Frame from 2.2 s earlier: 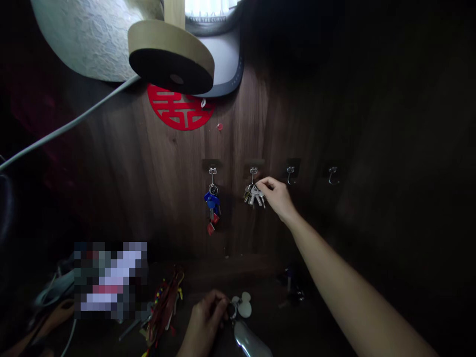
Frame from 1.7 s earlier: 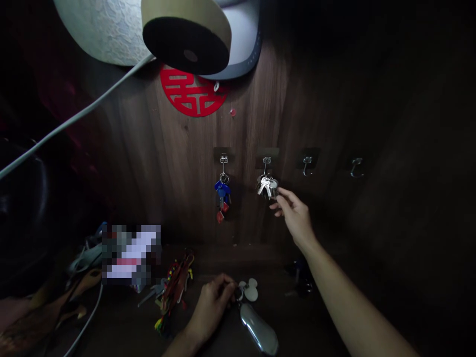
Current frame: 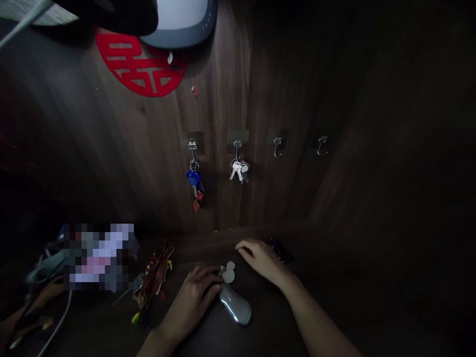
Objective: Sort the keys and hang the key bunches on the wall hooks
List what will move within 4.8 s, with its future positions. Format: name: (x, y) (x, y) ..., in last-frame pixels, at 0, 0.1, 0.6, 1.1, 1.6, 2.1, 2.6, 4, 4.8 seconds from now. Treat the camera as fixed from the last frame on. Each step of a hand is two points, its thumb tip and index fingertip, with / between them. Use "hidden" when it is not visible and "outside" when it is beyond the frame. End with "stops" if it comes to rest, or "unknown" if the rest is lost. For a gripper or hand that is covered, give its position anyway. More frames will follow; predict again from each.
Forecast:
keys with dark blue fob: (277, 247) (275, 247) (261, 248) (231, 265) (221, 282) (219, 279) (211, 271) (211, 281) (273, 225)
left hand: (219, 286)/(228, 280) (219, 283)/(226, 282) (213, 276)/(217, 283) (211, 273)/(215, 269) (214, 274)/(216, 266) (211, 273)/(215, 275) (201, 261)/(203, 269) (211, 262)/(210, 274) (212, 269)/(214, 276)
right hand: (244, 249)/(235, 251) (260, 242)/(250, 241) (259, 244)/(255, 244) (228, 251)/(229, 252) (216, 261)/(219, 262) (218, 259)/(219, 257) (220, 257)/(217, 245) (214, 266)/(215, 271) (277, 208)/(277, 212)

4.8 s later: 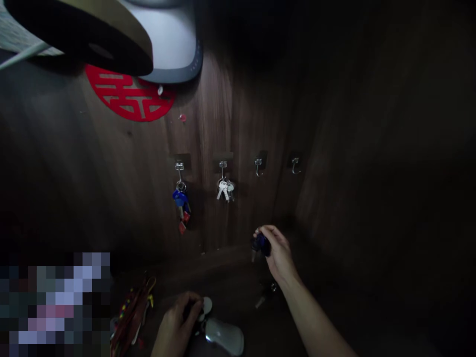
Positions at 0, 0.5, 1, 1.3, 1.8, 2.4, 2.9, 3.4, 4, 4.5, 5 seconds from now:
keys with dark blue fob: (260, 244) (303, 184) (293, 187) stops
black key bunch: (269, 293) (269, 293) (269, 293) (269, 293) (269, 293) (268, 294) (252, 310) (226, 296) (204, 303) (196, 308) (198, 302)
right hand: (262, 227)/(263, 230) (305, 170)/(306, 172) (297, 179)/(298, 179) (298, 198)/(295, 197) (277, 234)/(275, 234) (271, 283)/(266, 281) (249, 291)/(247, 291) (218, 274)/(218, 274) (203, 275)/(209, 277) (203, 279)/(205, 276) (202, 283)/(201, 285)

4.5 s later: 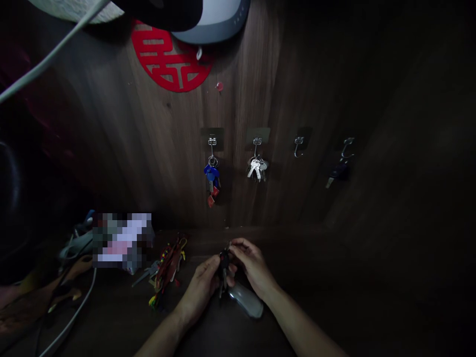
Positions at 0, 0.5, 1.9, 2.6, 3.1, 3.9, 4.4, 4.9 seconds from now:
black key bunch: (225, 268) (227, 263) (230, 268) (261, 239) (326, 199) (343, 174) (339, 174) (339, 174)
left hand: (222, 256)/(235, 266) (224, 260)/(230, 259) (227, 262)/(232, 274) (226, 262)/(230, 269) (233, 272)/(233, 278) stops
right hand: (231, 247)/(232, 245) (230, 249)/(229, 251) (238, 245)/(236, 248) (270, 222)/(267, 223) (327, 183)/(323, 184) (343, 161)/(347, 160) (335, 187)/(340, 181) (296, 212)/(297, 207)

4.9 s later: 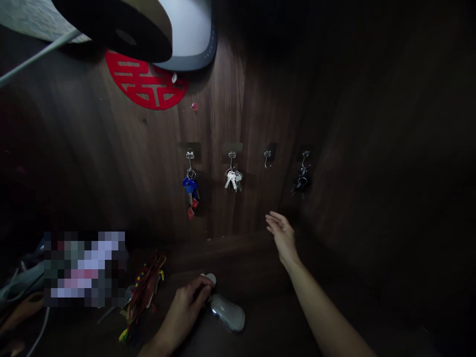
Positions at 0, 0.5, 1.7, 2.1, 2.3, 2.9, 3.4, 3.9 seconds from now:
grey fob with round tags: (225, 308) (223, 306) (223, 281) (224, 280) (217, 284) (222, 285) stops
left hand: (211, 285)/(214, 292) (200, 276)/(205, 275) (209, 278)/(211, 273) (203, 268)/(207, 271) (200, 266)/(203, 277) (208, 273)/(209, 278) (210, 275)/(210, 281) (207, 271)/(207, 277)
right hand: (269, 218)/(270, 213) (222, 280)/(220, 277) (219, 268)/(215, 261) (221, 264)/(218, 259) (215, 274)/(211, 271) (217, 265)/(216, 271) (216, 267)/(213, 272) (214, 267)/(214, 274)

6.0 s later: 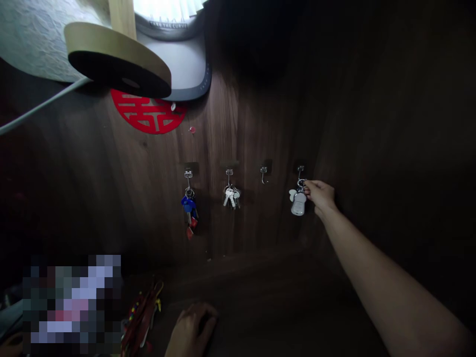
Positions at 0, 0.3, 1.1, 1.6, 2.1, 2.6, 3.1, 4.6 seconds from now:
keys with yellow loop: hidden hidden hidden hidden hidden (196, 302) hidden (211, 338)
brown strap keychain: (142, 317) (142, 317) (142, 317) (142, 317) (151, 297) hidden hidden (153, 317)
key on colorful beaded cord: (129, 327) (129, 327) (129, 327) (129, 327) (112, 349) (157, 327) (178, 325) (196, 305)
tiny keys with red string: hidden hidden hidden hidden hidden (165, 283) (185, 281) (185, 281)
left hand: (214, 317)/(219, 322) (213, 316)/(218, 322) (212, 320)/(218, 324) (202, 314)/(211, 313) (162, 312)/(167, 290) (204, 330)/(220, 319) (216, 345)/(234, 344) (194, 302)/(203, 289)
right hand: (303, 181)/(305, 184) (305, 186)/(305, 185) (274, 236)/(273, 231) (231, 278)/(225, 281) (226, 289)/(221, 297) (219, 305)/(209, 296) (222, 311)/(204, 306) (236, 274)/(235, 276)

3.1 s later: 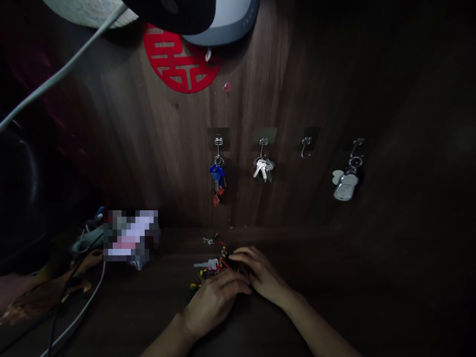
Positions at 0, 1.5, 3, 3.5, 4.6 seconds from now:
key with black loop: hidden hidden (229, 256) (270, 226) (302, 174)
key on colorful beaded cord: (210, 270) (224, 259) (214, 264) stops
left hand: (240, 293)/(256, 297) (221, 257)/(229, 249) (229, 260)/(232, 263) (237, 276)/(244, 279) (238, 274)/(245, 277)
right hand: (245, 270)/(228, 262) (261, 243)/(259, 244) (234, 260)/(233, 258) (272, 229)/(272, 227) (302, 167)/(304, 168)

